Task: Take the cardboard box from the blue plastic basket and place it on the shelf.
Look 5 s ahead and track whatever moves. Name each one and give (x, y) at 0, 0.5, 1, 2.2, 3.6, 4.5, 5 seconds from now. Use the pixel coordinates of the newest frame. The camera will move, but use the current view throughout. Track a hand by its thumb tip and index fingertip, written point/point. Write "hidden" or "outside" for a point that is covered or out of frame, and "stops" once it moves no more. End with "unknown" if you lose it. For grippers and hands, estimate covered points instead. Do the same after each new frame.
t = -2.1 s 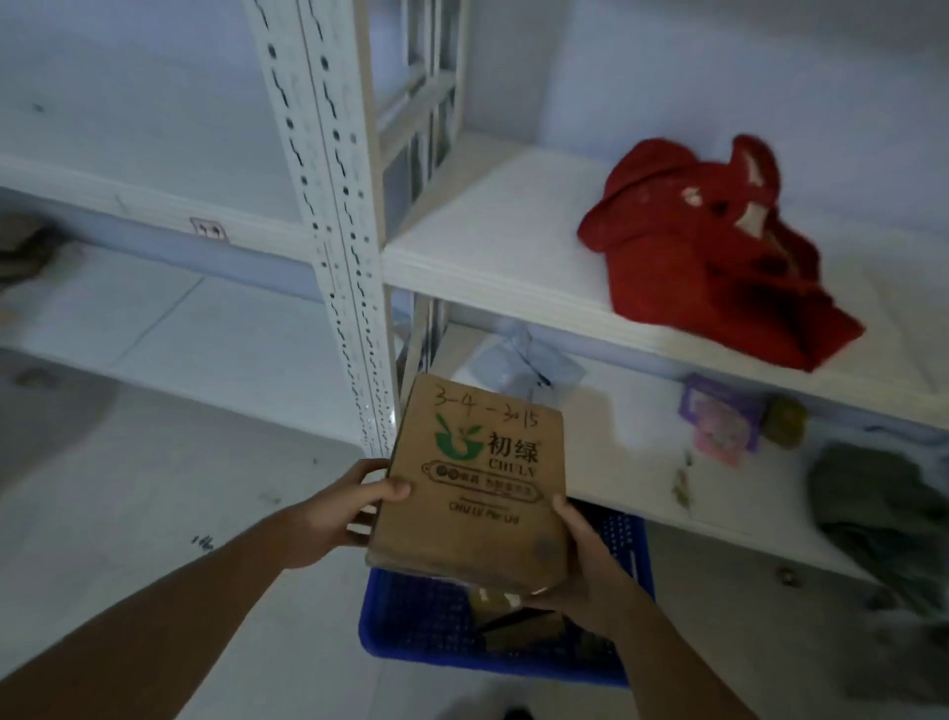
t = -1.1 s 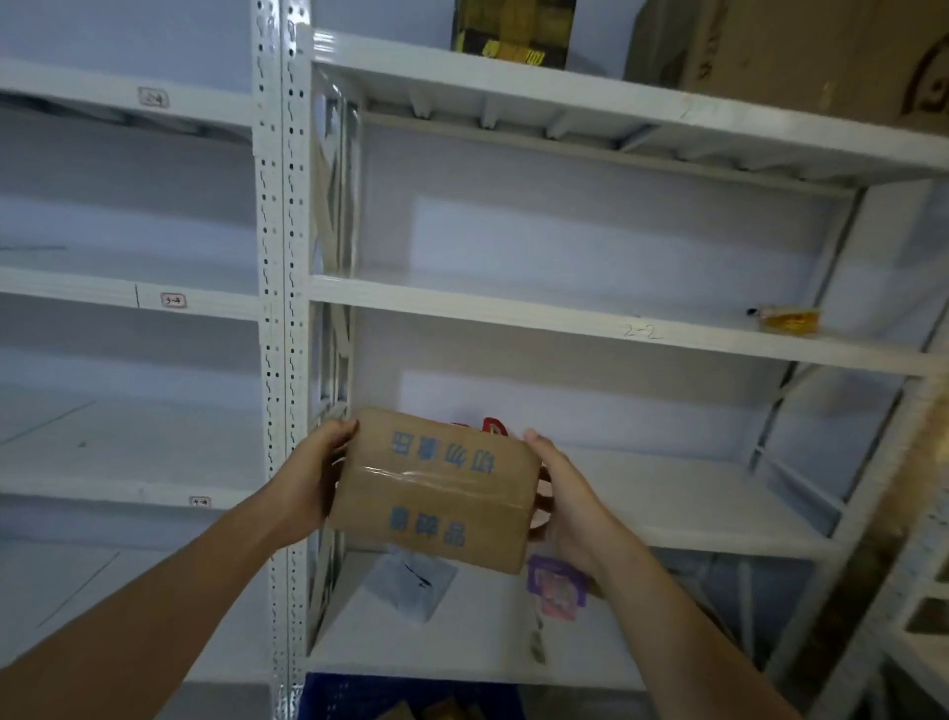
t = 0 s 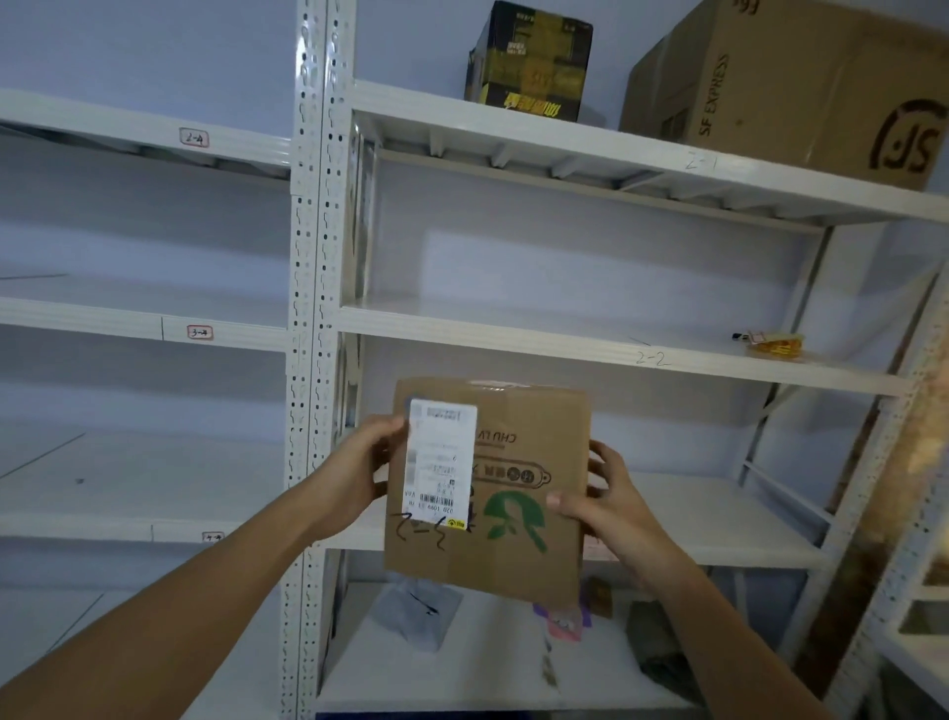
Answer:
large cardboard box with green CHULV logo: (486, 490) (516, 462) (564, 427) (529, 411) outside outside outside
left hand: (413, 423)/(416, 432) (489, 403)/(476, 350) (503, 501)/(516, 362) (484, 406)/(474, 369) outside outside outside
right hand: (539, 500)/(574, 441) (517, 530)/(526, 411) (538, 502)/(554, 368) (610, 428)/(617, 407) unknown

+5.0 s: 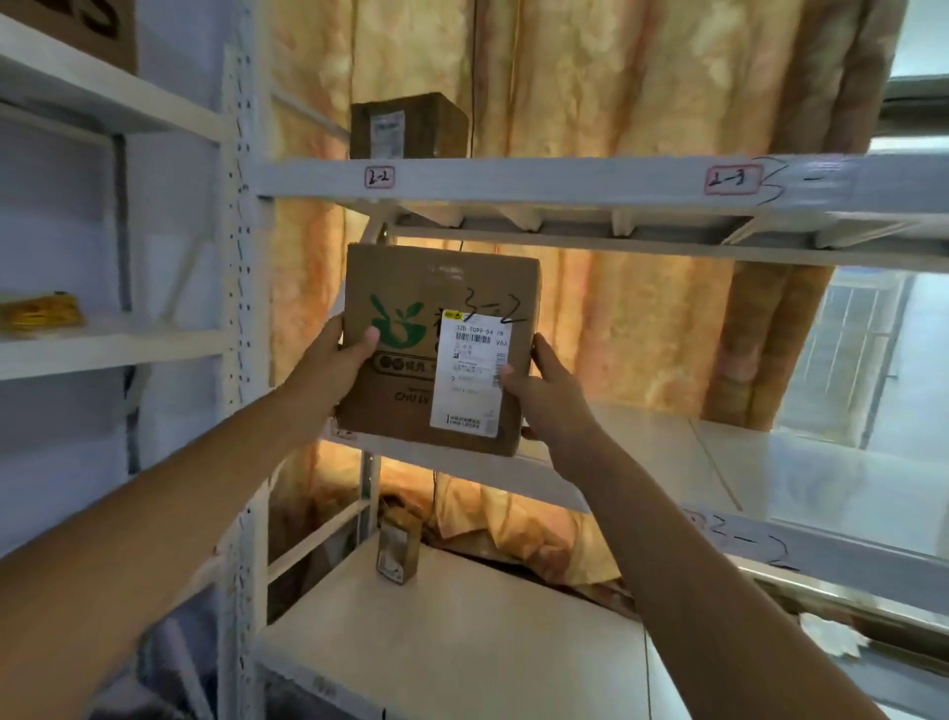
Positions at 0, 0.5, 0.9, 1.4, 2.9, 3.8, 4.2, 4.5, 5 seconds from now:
large cardboard box with green CHULV logo: (436, 349) (395, 332) (397, 326) (397, 324) hidden hidden hidden hidden hidden
left hand: (376, 326)/(369, 312) (353, 326)/(354, 318) (360, 335)/(369, 321) (359, 343)/(340, 335) unknown
right hand: (504, 365)/(511, 331) (435, 348)/(442, 329) (421, 336)/(441, 321) (414, 357)/(434, 348) unknown

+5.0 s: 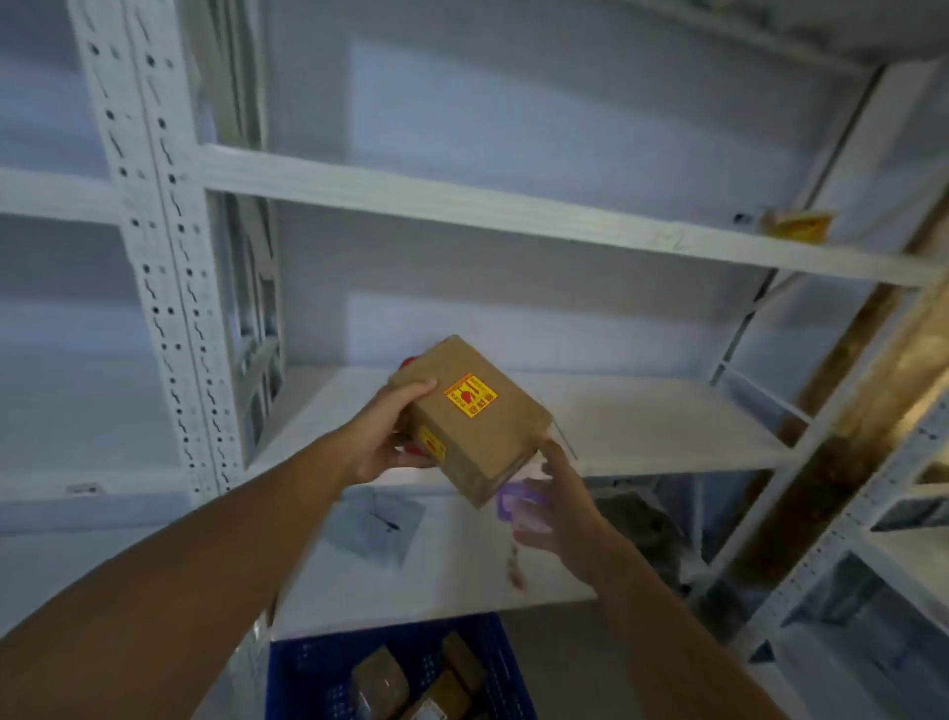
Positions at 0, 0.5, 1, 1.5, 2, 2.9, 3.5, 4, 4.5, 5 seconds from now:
small cardboard box with yellow fragile stickers, marked 4-4: (469, 417) (499, 275) (478, 248) (525, 235) (558, 157) (552, 224) (573, 264) (532, 267) (617, 327) (748, 267)
left hand: (439, 383)/(436, 387) (362, 206)/(427, 266) (411, 240)/(415, 245) (522, 221)/(497, 162) (534, 243)/(455, 81) (442, 128)/(470, 173) (481, 178)/(501, 191) (473, 219)/(452, 200) (596, 198)/(584, 175) (657, 212)/(673, 231)
right hand: (528, 437)/(520, 456) (574, 368)/(611, 222) (562, 283)/(568, 243) (534, 330)/(575, 124) (647, 152)/(687, 139) (670, 321)/(665, 176) (640, 282)/(643, 217) (726, 245)/(652, 256) (647, 333)/(639, 274) (751, 305)/(745, 271)

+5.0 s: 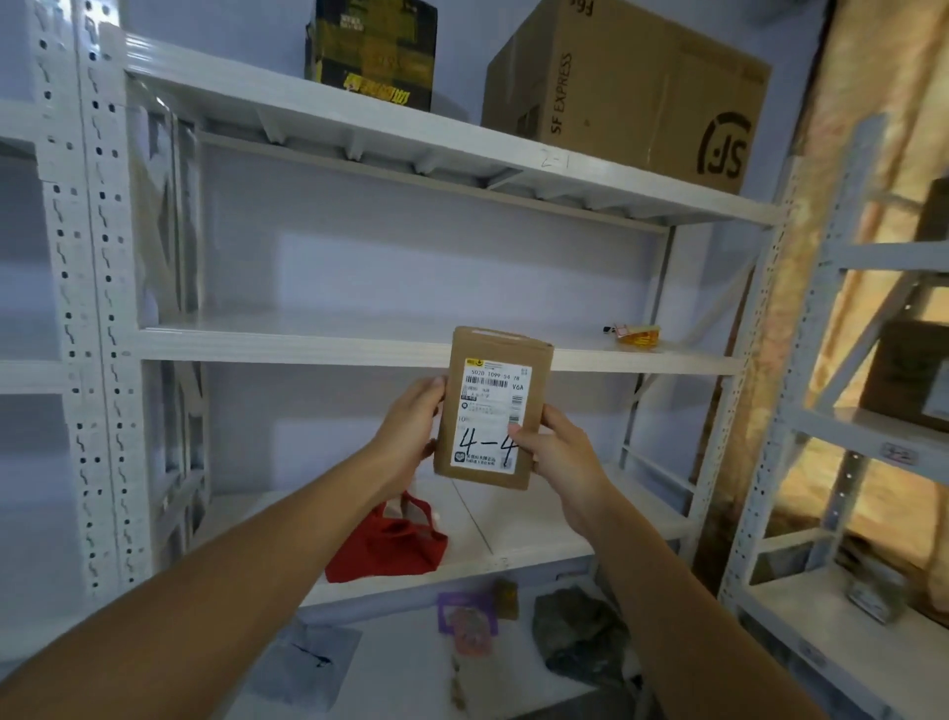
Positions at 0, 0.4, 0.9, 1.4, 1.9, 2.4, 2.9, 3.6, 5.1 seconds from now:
small cardboard box with yellow fragile stickers, marked 4-4: (494, 407) (573, 426) (607, 448) outside hidden hidden hidden hidden hidden
left hand: (444, 376)/(463, 384) (501, 398)/(534, 413) (573, 474)/(572, 415) outside unknown
right hand: (513, 426)/(511, 404) (564, 456)/(575, 415) (612, 484)/(627, 450) outside unknown

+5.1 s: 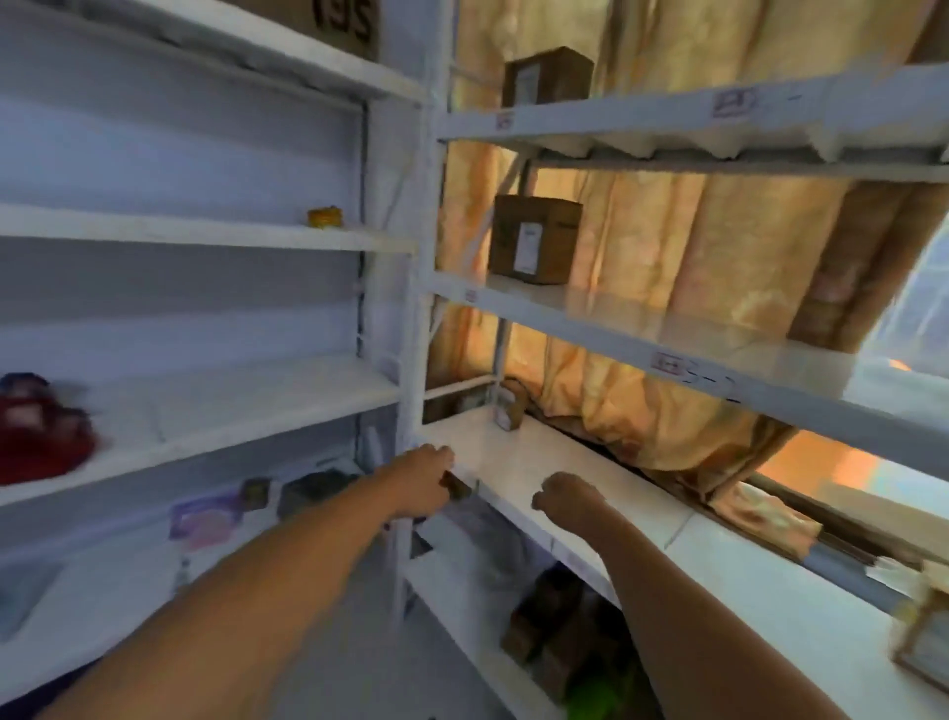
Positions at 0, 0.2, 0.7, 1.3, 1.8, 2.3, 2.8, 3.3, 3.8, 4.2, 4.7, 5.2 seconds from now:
left hand: (445, 490)/(451, 471) (204, 476)/(210, 454) outside outside outside outside outside outside outside outside outside outside
right hand: (539, 499)/(544, 504) (322, 454)/(332, 470) outside outside outside outside outside outside outside outside outside outside

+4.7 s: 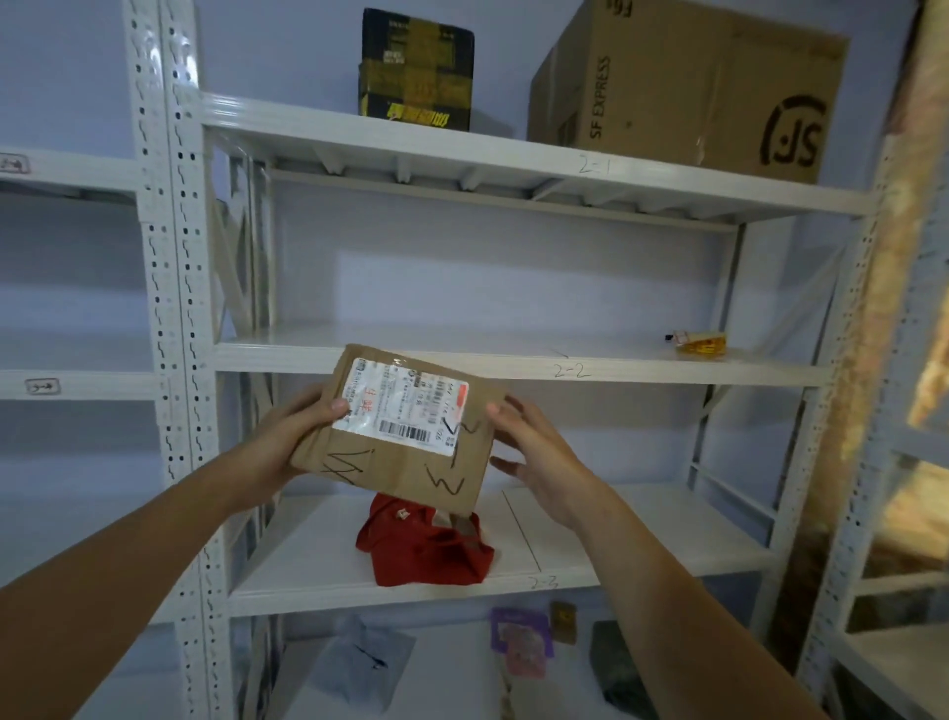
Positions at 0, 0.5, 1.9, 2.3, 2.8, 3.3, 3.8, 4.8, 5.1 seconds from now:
taped cardboard box marked 3-3: (400, 429) (438, 412) (488, 441) (525, 445) (637, 439) (830, 520) outside outside outside
left hand: (355, 410)/(363, 392) (372, 320)/(375, 326) (418, 452)/(392, 406) (495, 495)/(481, 424) (606, 473)/(597, 419) (799, 558)/(804, 515) outside outside outside
right hand: (479, 406)/(494, 395) (457, 434)/(477, 411) (532, 443)/(536, 385) (587, 387)/(604, 359) (704, 444)/(707, 415) outside outside unknown

